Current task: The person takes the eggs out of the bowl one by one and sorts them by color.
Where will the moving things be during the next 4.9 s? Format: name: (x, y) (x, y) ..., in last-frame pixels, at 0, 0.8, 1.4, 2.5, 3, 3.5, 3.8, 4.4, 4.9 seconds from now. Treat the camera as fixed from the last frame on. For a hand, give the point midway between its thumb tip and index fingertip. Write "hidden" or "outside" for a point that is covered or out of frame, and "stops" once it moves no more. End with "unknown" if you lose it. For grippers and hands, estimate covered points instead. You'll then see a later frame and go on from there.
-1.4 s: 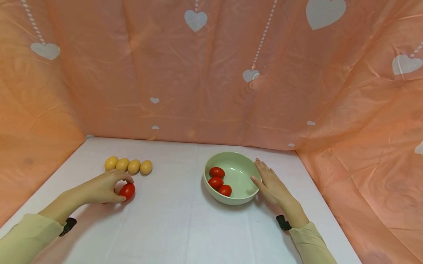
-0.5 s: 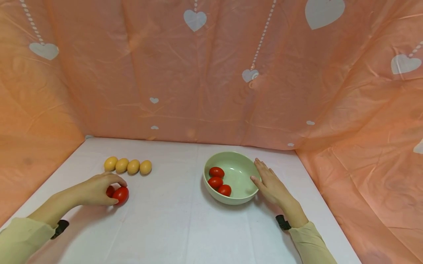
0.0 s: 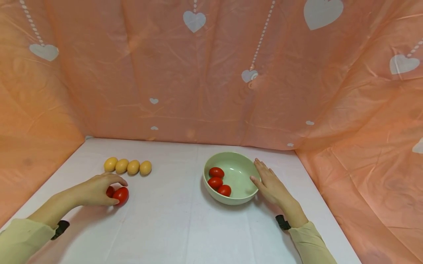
left hand: (120, 196) (146, 186) (180, 179) (220, 169) (219, 173) (217, 176) (218, 178) (222, 175) (223, 169)

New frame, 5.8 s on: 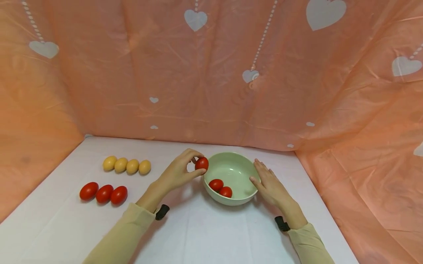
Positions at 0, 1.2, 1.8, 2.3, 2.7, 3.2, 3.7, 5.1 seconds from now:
red egg: (202, 164) (155, 184) (142, 192) (136, 195) stops
left hand: (202, 166) (156, 184) (144, 191) (139, 194) (137, 195) (136, 194) (136, 194) (184, 175)

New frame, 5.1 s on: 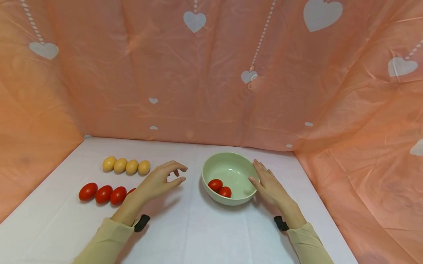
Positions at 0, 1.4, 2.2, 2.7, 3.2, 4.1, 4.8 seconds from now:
red egg: (215, 185) (217, 185) (217, 183) (220, 180) (221, 177) (202, 175) (174, 184)
left hand: (184, 175) (217, 185) (219, 185) (221, 181) (222, 178) (202, 177) (174, 184)

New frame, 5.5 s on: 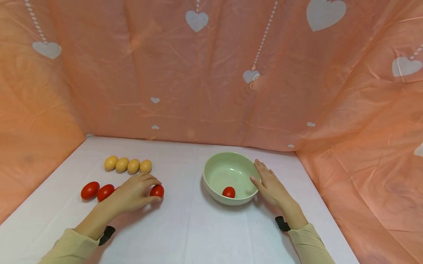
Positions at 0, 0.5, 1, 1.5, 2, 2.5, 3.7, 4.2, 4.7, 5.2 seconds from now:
left hand: (157, 193) (153, 197) (152, 197) (151, 197) (158, 193) (175, 188) (221, 180) (224, 188) (228, 188) (229, 190)

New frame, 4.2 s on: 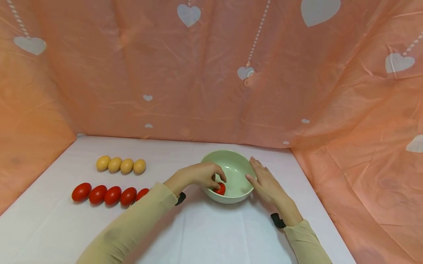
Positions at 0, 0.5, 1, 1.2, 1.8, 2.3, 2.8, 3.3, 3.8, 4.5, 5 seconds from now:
red egg: (219, 188) (222, 187) (222, 186) (222, 186) (224, 182) (224, 178) (213, 177) (192, 177) (172, 184) (160, 195) (157, 197)
left hand: (219, 187) (223, 187) (224, 188) (224, 188) (224, 183) (224, 178) (212, 177) (192, 178) (171, 185) (161, 197) (159, 200)

